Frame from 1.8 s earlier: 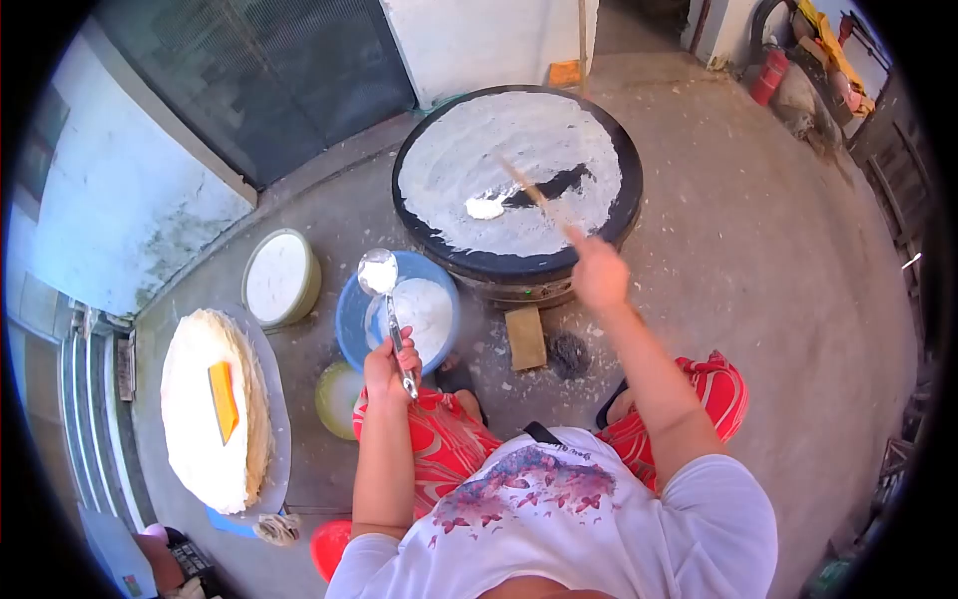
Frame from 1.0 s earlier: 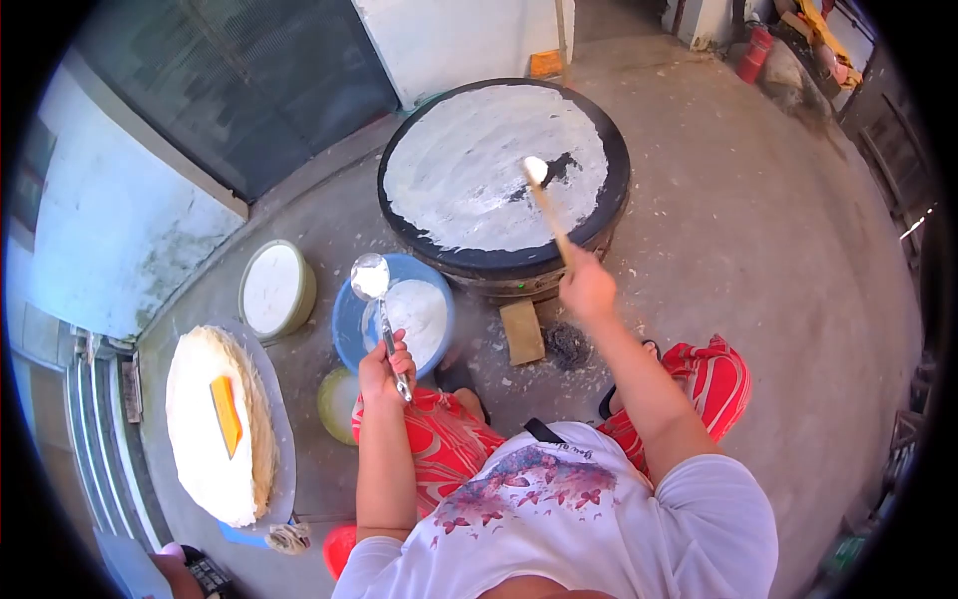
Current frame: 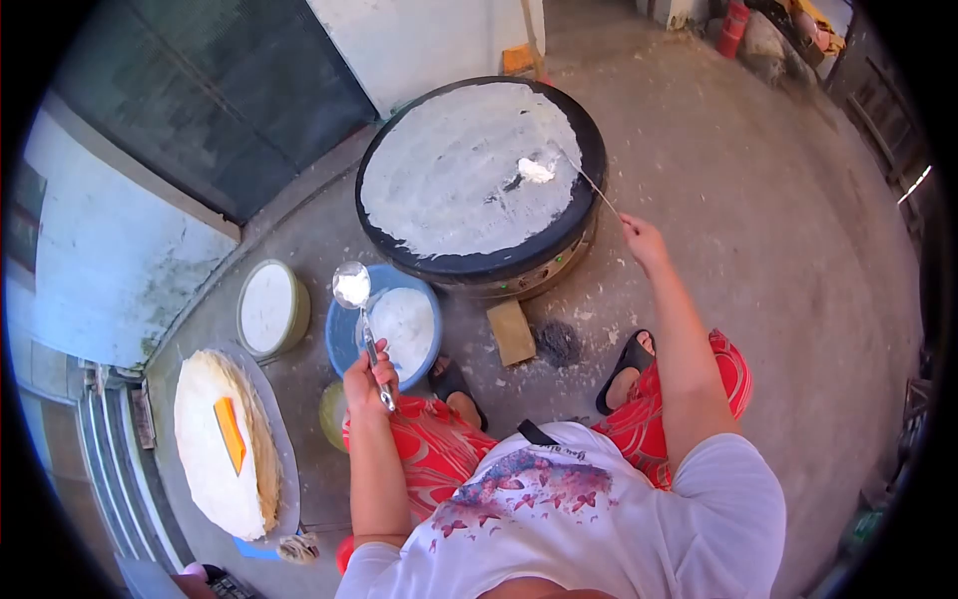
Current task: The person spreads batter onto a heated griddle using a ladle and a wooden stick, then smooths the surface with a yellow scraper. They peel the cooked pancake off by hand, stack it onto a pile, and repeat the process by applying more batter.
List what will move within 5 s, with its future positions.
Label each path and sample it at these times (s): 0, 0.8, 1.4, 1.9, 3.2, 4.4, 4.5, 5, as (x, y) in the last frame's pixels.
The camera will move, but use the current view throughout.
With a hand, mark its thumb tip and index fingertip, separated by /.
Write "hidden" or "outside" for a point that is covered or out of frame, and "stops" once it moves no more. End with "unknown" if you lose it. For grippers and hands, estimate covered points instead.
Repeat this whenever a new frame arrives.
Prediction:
metal ladle: (365, 326) (410, 301) (460, 261) (360, 263) (389, 356) stops
long wooden spreading stick: (596, 189) (573, 242) (514, 282) (470, 332) (557, 233) (520, 226) (517, 218) (493, 200)
green plastic brush: hidden hidden hidden hidden (364, 436) (344, 427) stops
left hand: (362, 351)/(381, 343) (400, 350)/(423, 346) (470, 290)/(478, 295) (340, 307)/(368, 289) (361, 442)/(366, 436) (381, 460)/(348, 443) stops
right hand: (619, 228)/(614, 220) (595, 263)/(591, 252) (531, 297)/(523, 285) (500, 348)/(493, 336) (563, 256)/(560, 241) (541, 264)/(539, 237) (538, 251)/(537, 226) (518, 233)/(512, 215)

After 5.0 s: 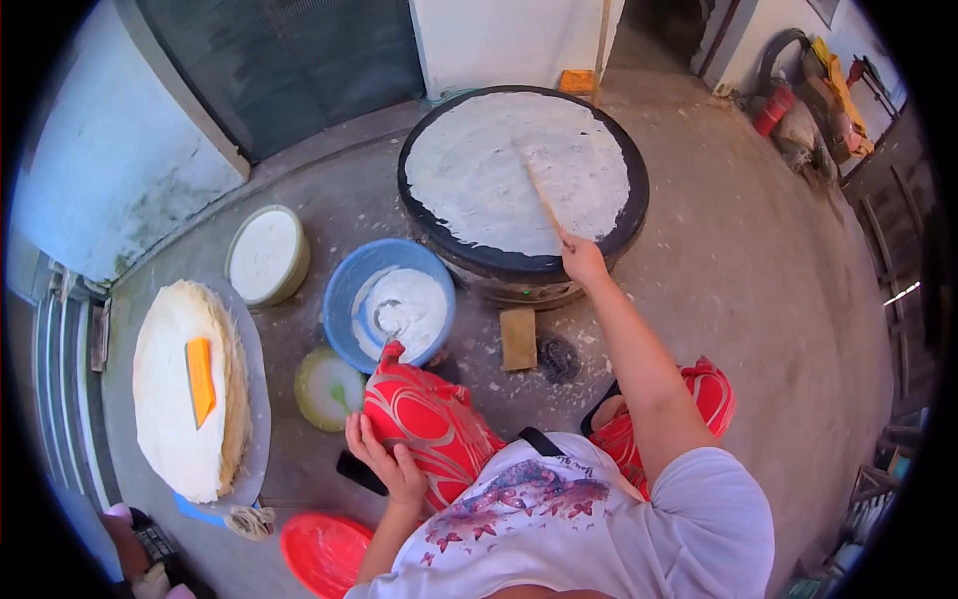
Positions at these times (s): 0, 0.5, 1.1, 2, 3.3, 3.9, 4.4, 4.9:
long wooden spreading stick: (548, 207) (591, 192) (516, 282) (572, 250) (357, 370) (355, 357) (354, 365) (387, 321)
left hand: (397, 445)/(365, 417) (400, 443)/(367, 416) (403, 444)/(369, 415) (378, 439)/(354, 412) (352, 433)/(360, 436) (345, 436)/(348, 437) (351, 449)/(347, 448) (349, 423)/(349, 426)
right hand: (564, 245)/(561, 226) (604, 228)/(601, 214) (556, 315)/(543, 302) (596, 320)/(600, 290) (374, 363)/(368, 355) (383, 345)/(368, 346) (376, 353)/(367, 351) (434, 328)/(426, 321)

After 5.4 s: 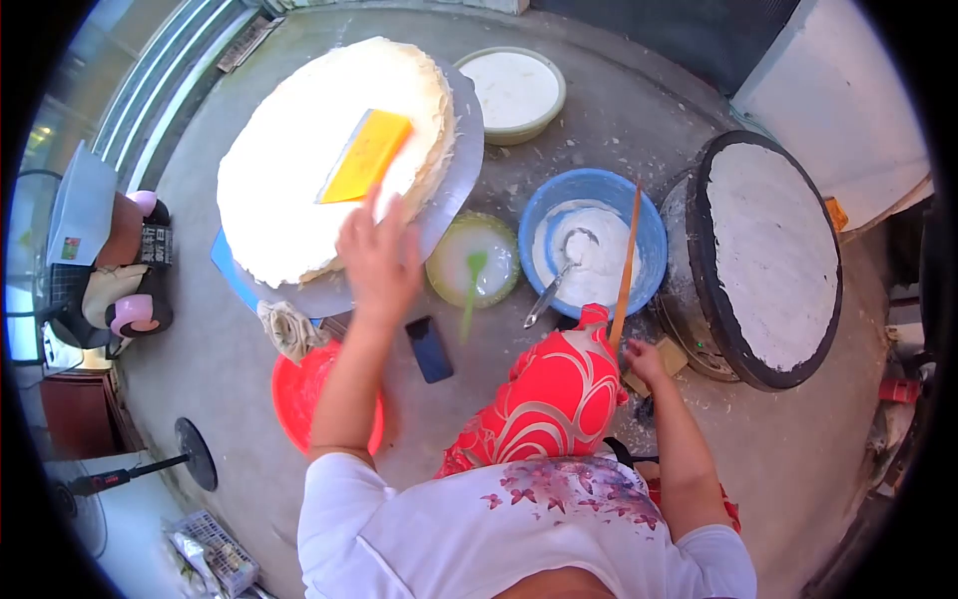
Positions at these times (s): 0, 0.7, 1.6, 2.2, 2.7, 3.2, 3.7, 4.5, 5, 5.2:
yellow scraper: (365, 156) (381, 134) (815, 387) (833, 327) (838, 329) (830, 363) (844, 291) (723, 122) (720, 353) (793, 304)
left hand: (408, 234)/(399, 200) (325, 182)/(332, 163) (648, 388)/(661, 343) (697, 373)/(695, 328) (699, 374)/(696, 329) (697, 369)/(693, 326) (709, 337)/(701, 297) (706, 308)/(684, 276) (669, 359)/(662, 316) (667, 367)/(663, 329)
right hand: (625, 350)/(630, 334) (660, 373)/(662, 366) (822, 394)/(828, 394) (843, 333)/(846, 335) (846, 335)/(849, 340) (837, 368)/(842, 369) (858, 297)/(868, 295) (750, 124)/(743, 102) (724, 355)/(724, 351) (808, 319)/(813, 317)

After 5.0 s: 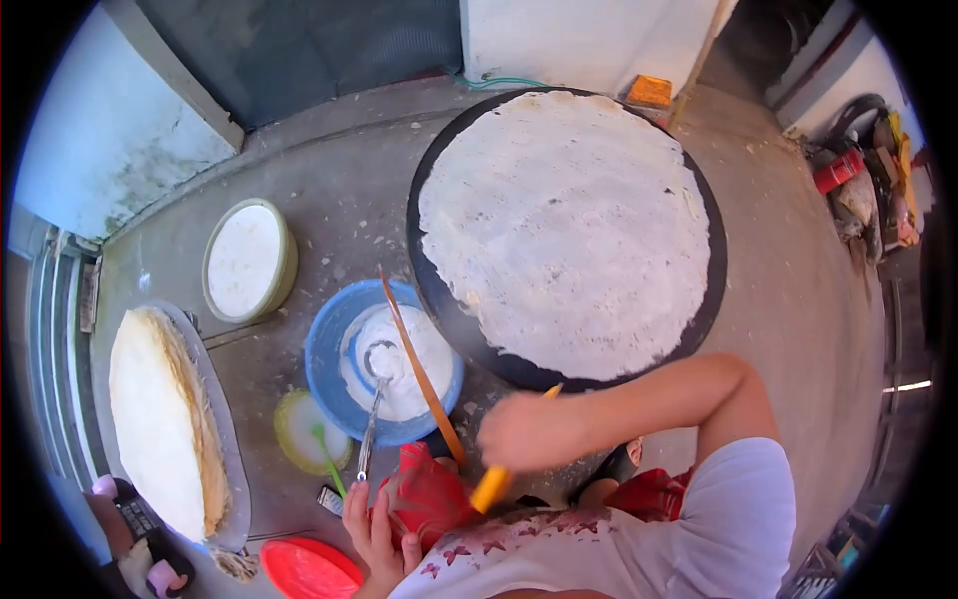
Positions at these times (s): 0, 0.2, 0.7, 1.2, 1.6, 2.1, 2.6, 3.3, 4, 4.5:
yellow scraper: (501, 467) (621, 295) (696, 343) (528, 461) (452, 352) (514, 410) (546, 404) (535, 480) (536, 497) (547, 507)
large thin white pancake: (563, 232) (563, 232) (563, 232) (563, 232) (563, 232) (563, 232) (570, 226) (601, 199) (554, 246) (540, 236)
left hand: (409, 533)/(381, 495) (411, 540)/(389, 507) (406, 553)/(388, 524) (383, 563)/(371, 533) (383, 564)/(365, 535) (392, 489)/(377, 458) (504, 325)/(528, 294) (575, 276)/(600, 268) (444, 287)/(427, 290) (413, 270)/(404, 271)
right hand: (518, 458)/(515, 453) (648, 305)/(660, 286) (701, 347)/(713, 336) (567, 483)/(561, 470) (489, 375)/(481, 362) (560, 439)/(551, 418) (587, 432)/(582, 416) (566, 503)/(564, 485) (569, 512)/(567, 503) (580, 520)/(578, 509)

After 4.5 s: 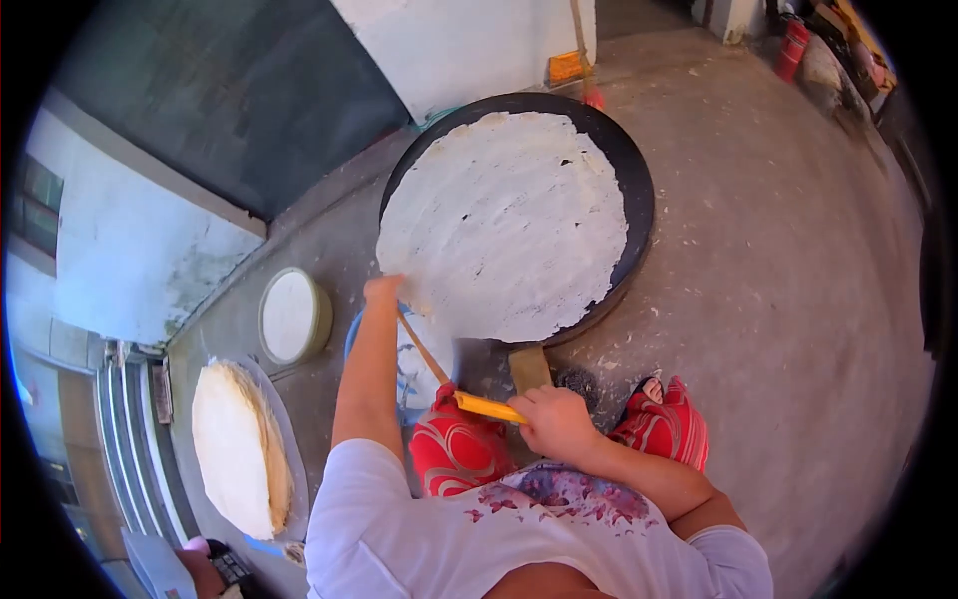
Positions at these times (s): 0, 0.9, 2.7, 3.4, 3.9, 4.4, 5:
yellow scraper: (489, 407) (493, 419) (515, 170) (519, 189) (538, 173) (541, 185) (680, 333)
large thin white pancake: (503, 225) (489, 169) (472, 285) (473, 285) (476, 283) (478, 284) (468, 293)
left hand: (399, 276)/(394, 280) (500, 245)/(512, 234) (445, 405)/(449, 393) (445, 405)/(448, 393) (447, 404)/(446, 390) (445, 400)/(446, 388) (415, 379)/(410, 368)
right hand: (527, 421)/(520, 409) (532, 428)/(526, 419) (522, 165)/(536, 136) (526, 180)/(543, 159) (542, 162)/(555, 147) (551, 175)/(568, 158) (692, 294)/(703, 264)

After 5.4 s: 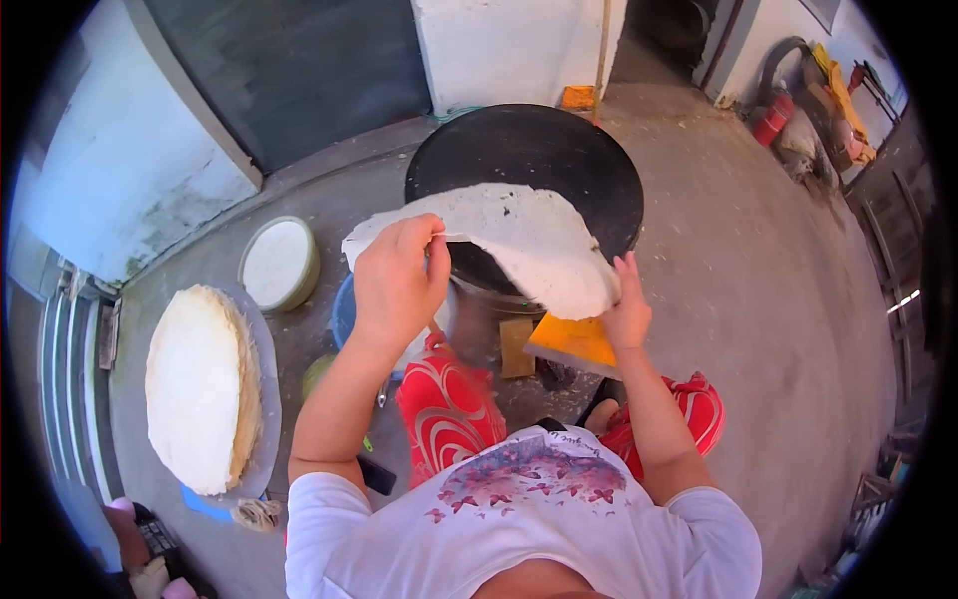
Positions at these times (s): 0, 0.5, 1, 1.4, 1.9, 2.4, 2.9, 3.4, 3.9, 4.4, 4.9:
yellow scraper: (576, 341) (471, 243) (248, 382) (388, 311) (453, 312) (492, 293) (383, 279) (194, 387) (200, 414) stops
large thin white pancake: (494, 240) (347, 233) (159, 366) (198, 391) stops
left hand: (437, 241)/(435, 229) (197, 174)/(202, 167) (161, 477)/(154, 466) (214, 471)/(211, 465) (228, 467)/(221, 453) (228, 377)/(221, 368) (291, 395)/(267, 364) (200, 418)/(203, 415) (206, 443)/(203, 453) (217, 461)/(211, 465) (245, 512)/(241, 520)
right hand: (608, 293)/(625, 258) (478, 162)/(475, 148) (206, 333)/(183, 314) (363, 252)/(349, 218) (437, 256)/(434, 230) (472, 261)/(473, 251) (404, 274)/(390, 278) (345, 344)/(346, 328) (457, 333)/(456, 330) (461, 345)/(456, 343) (473, 349)/(468, 348)

